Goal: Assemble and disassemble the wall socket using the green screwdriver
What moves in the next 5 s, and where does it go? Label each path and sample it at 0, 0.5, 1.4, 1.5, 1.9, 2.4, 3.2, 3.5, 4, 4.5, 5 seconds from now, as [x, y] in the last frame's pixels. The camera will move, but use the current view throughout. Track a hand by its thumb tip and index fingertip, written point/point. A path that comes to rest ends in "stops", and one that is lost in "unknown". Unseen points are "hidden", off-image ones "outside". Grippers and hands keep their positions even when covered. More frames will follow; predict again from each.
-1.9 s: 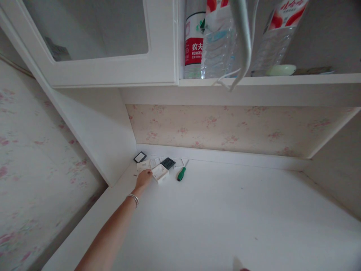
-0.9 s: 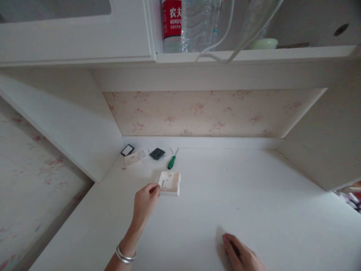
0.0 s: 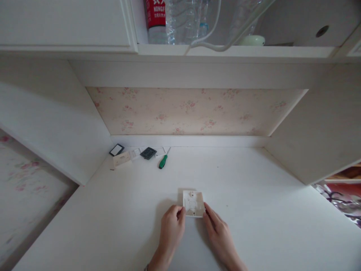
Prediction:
dark grey socket module: [148, 153] [148, 153] [149, 153] [149, 153] [150, 154] [162, 176] [196, 203] [196, 202] [194, 200] [195, 202] [194, 203]
left hand: [184, 207]/[186, 213] [171, 194]/[173, 200] [148, 155]/[142, 154] [146, 153]/[144, 155] [145, 152]/[146, 153] [156, 184]/[155, 182] [188, 209]/[185, 198] [189, 210]/[186, 197] [184, 213]/[185, 196] [186, 215]/[188, 199] [187, 216]/[187, 199]
right hand: [205, 215]/[203, 204] [209, 214]/[206, 206] [213, 208]/[209, 206] [213, 208]/[209, 206] [214, 208]/[209, 206] [215, 209]/[209, 209] [207, 206]/[202, 213] [207, 207]/[202, 200] [205, 205]/[201, 194] stops

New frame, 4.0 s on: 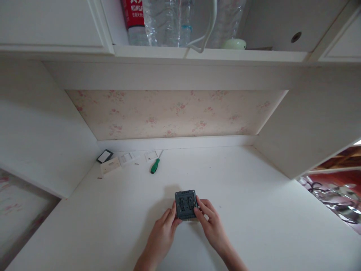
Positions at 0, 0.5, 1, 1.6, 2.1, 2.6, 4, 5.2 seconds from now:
dark grey socket module: [186, 205] [187, 207] [186, 207] [186, 207] [185, 206] [185, 206] [186, 214] [187, 216]
left hand: [177, 220]/[177, 201] [179, 221]/[180, 204] [180, 222]/[180, 204] [180, 221]/[180, 203] [180, 222]/[180, 204] [180, 221]/[180, 204] [180, 237]/[178, 205] [182, 238]/[178, 205]
right hand: [197, 209]/[193, 198] [197, 211]/[194, 200] [196, 211]/[194, 200] [195, 210]/[193, 200] [195, 209]/[193, 199] [195, 210]/[193, 200] [198, 219]/[193, 209] [195, 233]/[188, 223]

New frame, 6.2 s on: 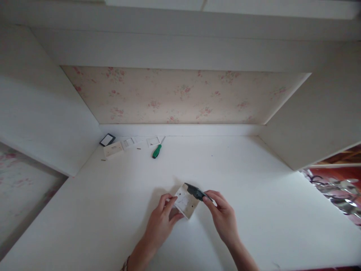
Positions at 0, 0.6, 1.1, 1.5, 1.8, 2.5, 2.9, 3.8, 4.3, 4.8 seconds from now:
dark grey socket module: [196, 192] [189, 204] stops
left hand: [180, 215]/[179, 198] [179, 218]/[179, 203] [179, 217]/[180, 203] [179, 216]/[181, 204] [181, 217]/[182, 200] [183, 217]/[184, 191] [182, 216]/[182, 189] stops
right hand: [206, 198]/[202, 196] [199, 219]/[192, 213] [198, 217]/[192, 214] [197, 218]/[190, 211] [195, 218]/[191, 214] [195, 218]/[193, 195] [195, 217]/[193, 193] [197, 211]/[194, 192] stops

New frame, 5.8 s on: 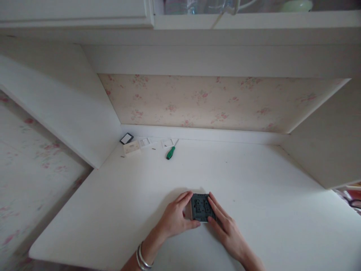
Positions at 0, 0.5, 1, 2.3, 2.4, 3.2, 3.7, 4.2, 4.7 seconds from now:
green screwdriver: [171, 151] [171, 151] [171, 151] [171, 151] [171, 151] [183, 151] [219, 208] [223, 231] [224, 239]
small metal screw: [153, 148] [153, 148] [157, 149] [153, 164] [153, 168] [165, 178] [175, 187] [189, 199] [191, 205]
left hand: [198, 226]/[194, 192] [164, 169]/[165, 167] [156, 153]/[159, 152] [152, 166]/[152, 168] [153, 170]/[153, 172] [162, 176]/[163, 174] [177, 190]/[174, 183] [191, 200]/[187, 196] [193, 204]/[190, 200]
right hand: [211, 218]/[208, 198] [225, 209]/[220, 196] [230, 203]/[221, 197] [185, 163]/[185, 161] [177, 161]/[178, 158] [181, 153]/[182, 155] [229, 214]/[224, 209] [235, 235]/[230, 233] [235, 248]/[231, 239]

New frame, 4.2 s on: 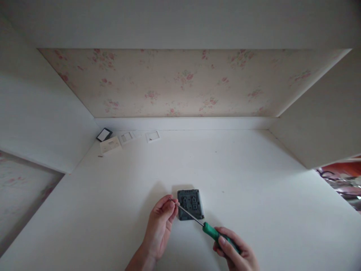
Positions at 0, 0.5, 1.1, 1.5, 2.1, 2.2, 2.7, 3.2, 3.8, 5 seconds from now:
green screwdriver: [210, 230] [211, 237] [212, 251] [210, 257] [204, 266] [204, 264] [202, 258] [211, 246] [213, 238] [225, 234]
small metal screw: [173, 201] [175, 210] [172, 230] [168, 239] [168, 228] [168, 225] [169, 213] [177, 216] hidden [178, 212]
left hand: [173, 204]/[170, 198] [176, 208]/[173, 202] [172, 223]/[170, 213] [170, 231]/[167, 218] [169, 222]/[168, 213] [170, 220]/[170, 213] [174, 212]/[176, 210] [177, 214]/[180, 210] [181, 216]/[181, 202] [179, 208]/[182, 206]
right hand: [221, 236]/[216, 231] [221, 248]/[217, 236] [222, 268]/[219, 250] outside/[219, 256] outside outside outside/[211, 269] [221, 269]/[223, 252] [223, 256]/[225, 242] [238, 250]/[238, 239]

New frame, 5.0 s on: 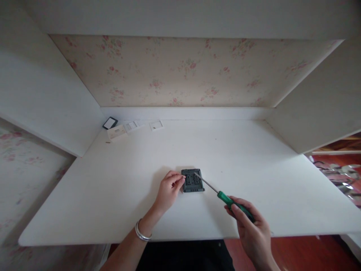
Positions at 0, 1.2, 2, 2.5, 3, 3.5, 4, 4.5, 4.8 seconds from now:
green screwdriver: [223, 198] [220, 187] [220, 188] [219, 188] [221, 188] [224, 180] [204, 179] [203, 179] [200, 176]
left hand: [184, 178]/[187, 178] [184, 174]/[188, 172] [184, 179]/[188, 180] [186, 181]/[190, 182] [185, 181]/[187, 173] [190, 194]/[187, 168] stops
right hand: [234, 207]/[235, 201] [228, 194]/[229, 190] [228, 196]/[228, 190] [227, 195]/[228, 190] [229, 196]/[230, 191] [234, 181]/[240, 176] [206, 179]/[208, 173] [205, 179]/[205, 173] [199, 175]/[200, 170]

